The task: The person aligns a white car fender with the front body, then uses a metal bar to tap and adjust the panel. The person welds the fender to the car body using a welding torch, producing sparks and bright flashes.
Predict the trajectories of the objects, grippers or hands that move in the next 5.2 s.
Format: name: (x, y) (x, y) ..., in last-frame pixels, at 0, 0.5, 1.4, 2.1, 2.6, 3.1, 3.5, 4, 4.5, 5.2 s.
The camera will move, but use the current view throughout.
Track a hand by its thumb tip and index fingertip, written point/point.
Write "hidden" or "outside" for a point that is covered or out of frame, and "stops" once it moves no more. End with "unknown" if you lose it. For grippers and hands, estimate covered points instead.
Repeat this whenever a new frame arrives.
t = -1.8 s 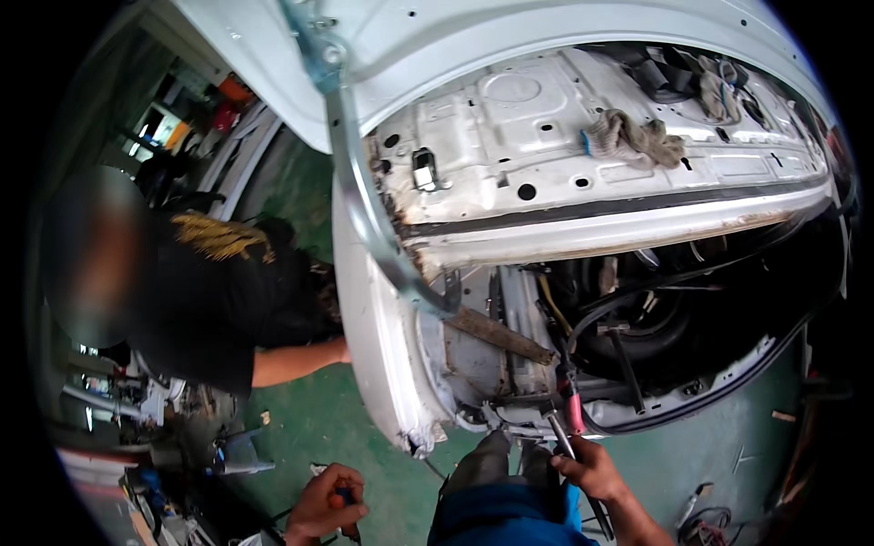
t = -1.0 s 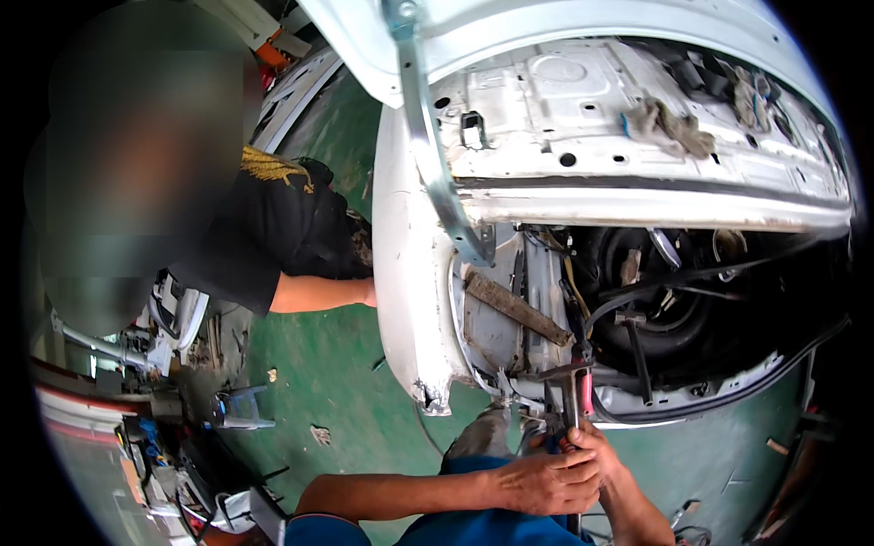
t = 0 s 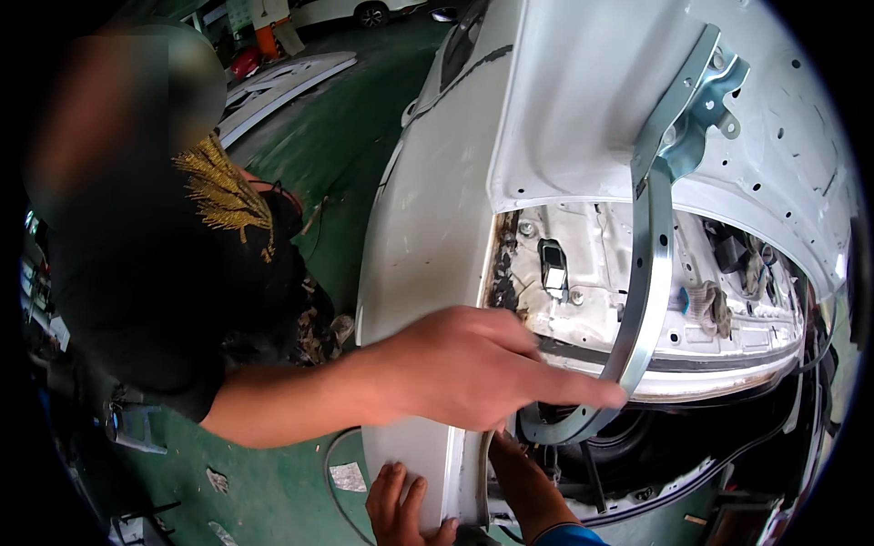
left hand: (452, 523)/(416, 485) (438, 518)/(400, 478) (419, 519)/(377, 474) (416, 511)/(378, 470) (427, 505)/(394, 469) (404, 538)/(384, 513) outside (321, 533)/(322, 533) (362, 535)/(360, 538) outside
right hand: (468, 412)/(476, 408) (455, 416)/(462, 407) (424, 436)/(429, 436) (509, 512)/(509, 498) (521, 519)/(527, 511) (542, 539)/(540, 540) outside outside outside (530, 534)/(529, 535)

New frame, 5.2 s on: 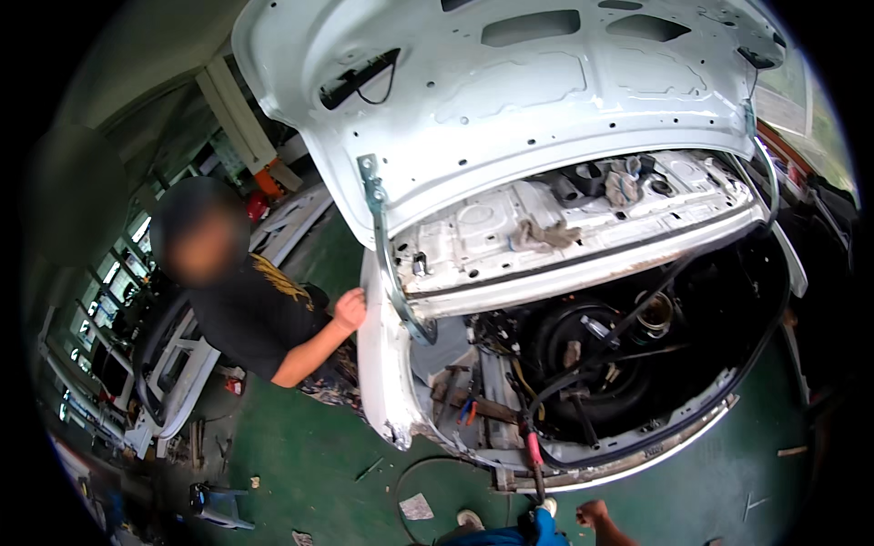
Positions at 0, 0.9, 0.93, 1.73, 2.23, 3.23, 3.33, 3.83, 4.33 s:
left hand: (438, 542)/(438, 545) (443, 535)/(441, 536) (443, 534)/(440, 536) outside outside (414, 480)/(408, 473) (404, 444)/(393, 430) (416, 410)/(400, 379) (422, 408)/(406, 378)
right hand: (579, 508)/(579, 510) (583, 504)/(583, 505) (581, 503)/(580, 504) (587, 508)/(598, 506) (583, 504)/(583, 506) (543, 544)/(549, 543) outside outside outside

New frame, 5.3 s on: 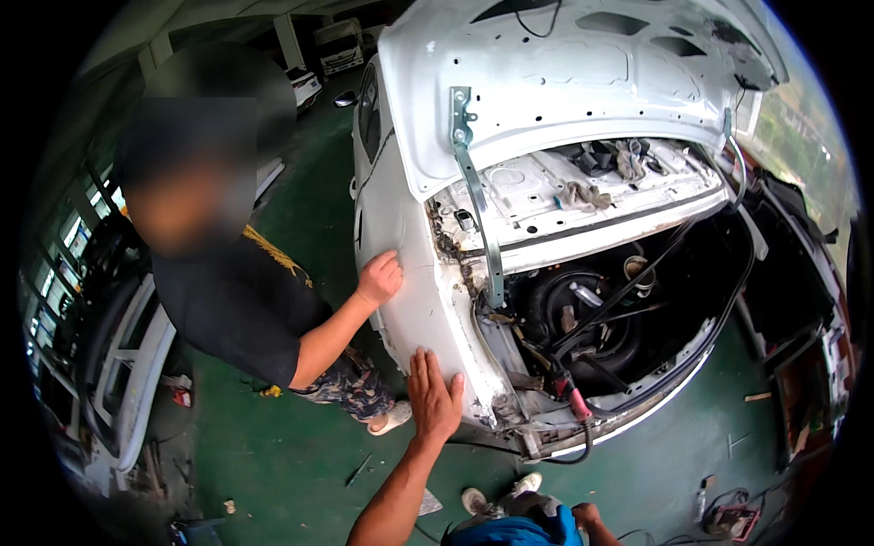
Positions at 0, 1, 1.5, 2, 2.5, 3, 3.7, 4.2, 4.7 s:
left hand: (458, 377)/(427, 353) (442, 316)/(405, 294) (442, 315)/(406, 292) (443, 320)/(406, 297) (451, 312)/(413, 288) (452, 314)/(413, 293) unknown
right hand: (571, 520)/(568, 517) (569, 497)/(569, 500) (568, 491)/(568, 494) (567, 493)/(566, 495) (569, 488)/(567, 489) (567, 463)/(566, 464) (568, 465)/(568, 466) (568, 478)/(568, 478) (570, 484)/(565, 482)

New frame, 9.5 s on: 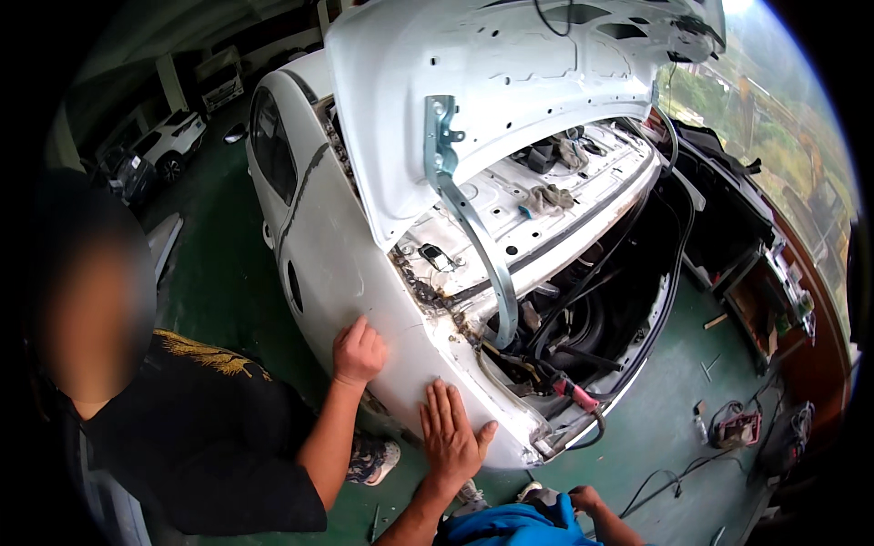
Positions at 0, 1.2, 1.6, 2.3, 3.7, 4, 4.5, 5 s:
left hand: (495, 422)/(450, 386) (483, 432)/(445, 405) (471, 434)/(435, 406) (471, 441)/(436, 412) outside outside outside unknown
right hand: (564, 497)/(566, 498) (582, 495)/(580, 495) (582, 492)/(579, 493) (571, 528)/(568, 531) outside outside unknown

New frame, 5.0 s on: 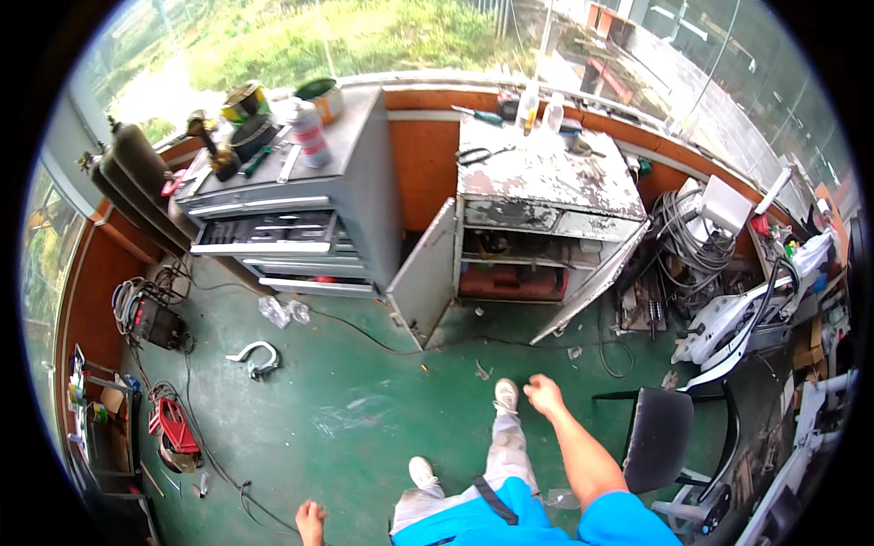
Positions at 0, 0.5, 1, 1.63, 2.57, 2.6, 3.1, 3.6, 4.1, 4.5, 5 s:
T-handle socket wrench: hidden (573, 286) (569, 279) hidden hidden hidden outside outside hidden hidden hidden
left hand: (314, 504)/(313, 501) outside outside outside outside outside outside outside outside outside unknown
right hand: (526, 388)/(531, 379) (570, 283)/(574, 284) (565, 267)/(572, 258) (535, 265)/(536, 257) outside outside outside outside unknown

